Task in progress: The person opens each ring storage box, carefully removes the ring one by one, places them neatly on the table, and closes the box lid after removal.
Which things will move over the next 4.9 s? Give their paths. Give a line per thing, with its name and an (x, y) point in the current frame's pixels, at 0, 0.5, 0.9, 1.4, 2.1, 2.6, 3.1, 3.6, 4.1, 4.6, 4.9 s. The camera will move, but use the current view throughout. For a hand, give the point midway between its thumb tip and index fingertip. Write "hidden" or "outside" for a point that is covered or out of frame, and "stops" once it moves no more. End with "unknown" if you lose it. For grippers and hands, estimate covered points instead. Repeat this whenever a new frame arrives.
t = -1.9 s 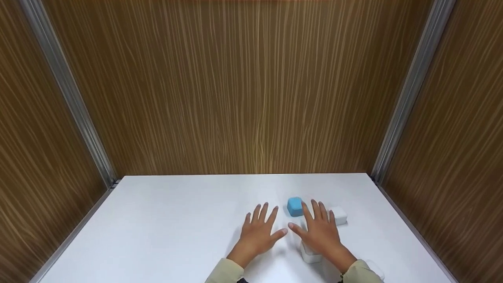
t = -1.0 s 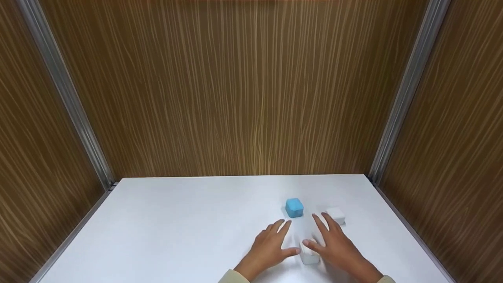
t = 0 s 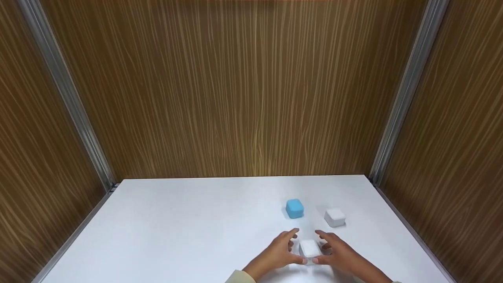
white ring box: (310, 252) (310, 251) (310, 251) (308, 251) (297, 252) (284, 251) (268, 250) (256, 249) (246, 247) (236, 246) (229, 246)
left hand: (307, 242) (311, 246) (309, 248) (307, 250) (298, 251) (284, 249) (269, 248) (257, 247) (246, 245) (237, 243) (230, 244)
right hand: (318, 241) (319, 245) (317, 247) (315, 249) (305, 250) (292, 249) (277, 247) (264, 245) (253, 244) (244, 243) (237, 243)

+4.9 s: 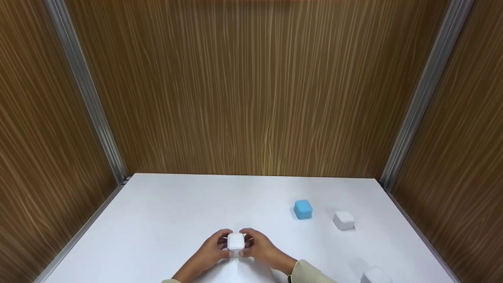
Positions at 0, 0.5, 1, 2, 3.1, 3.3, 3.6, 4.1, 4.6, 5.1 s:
white ring box: (236, 244) (228, 243) (222, 243) (221, 243) (215, 242) stops
left hand: (237, 241) (230, 241) (224, 240) (221, 239) (214, 233) (214, 234) (211, 238) (216, 241) stops
right hand: (244, 241) (236, 243) (232, 243) (232, 242) (229, 246) (228, 248) (228, 243) stops

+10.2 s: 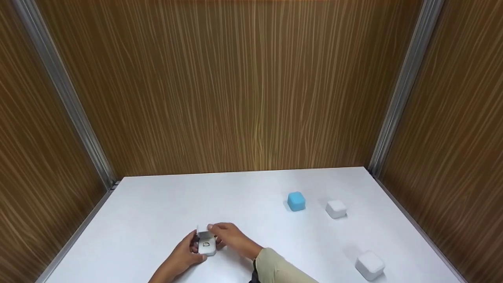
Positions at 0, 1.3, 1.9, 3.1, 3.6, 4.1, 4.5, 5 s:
small metal ring: (206, 244) (206, 244) (205, 245) (206, 243) (207, 243) (208, 243) (209, 250) (207, 265)
right hand: (213, 226) (213, 242) (212, 243) (213, 242) (212, 241) (214, 241) (215, 248) (214, 263)

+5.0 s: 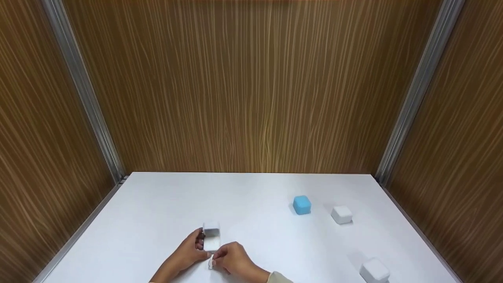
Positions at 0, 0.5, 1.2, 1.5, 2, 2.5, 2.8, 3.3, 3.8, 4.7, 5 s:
right hand: (218, 261) (216, 265) (218, 254) (221, 242) (225, 226) (221, 220) (220, 221) (219, 223) (218, 230) (218, 237) (219, 237)

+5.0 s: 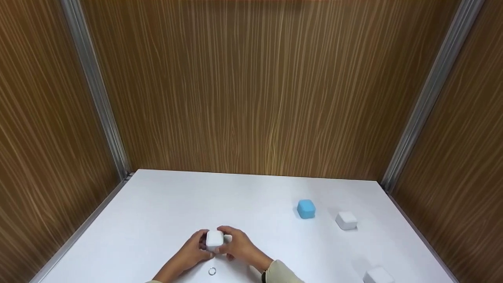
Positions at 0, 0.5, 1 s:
left hand: (217, 240) (216, 234) (223, 227)
right hand: (222, 238) (222, 236) (235, 228)

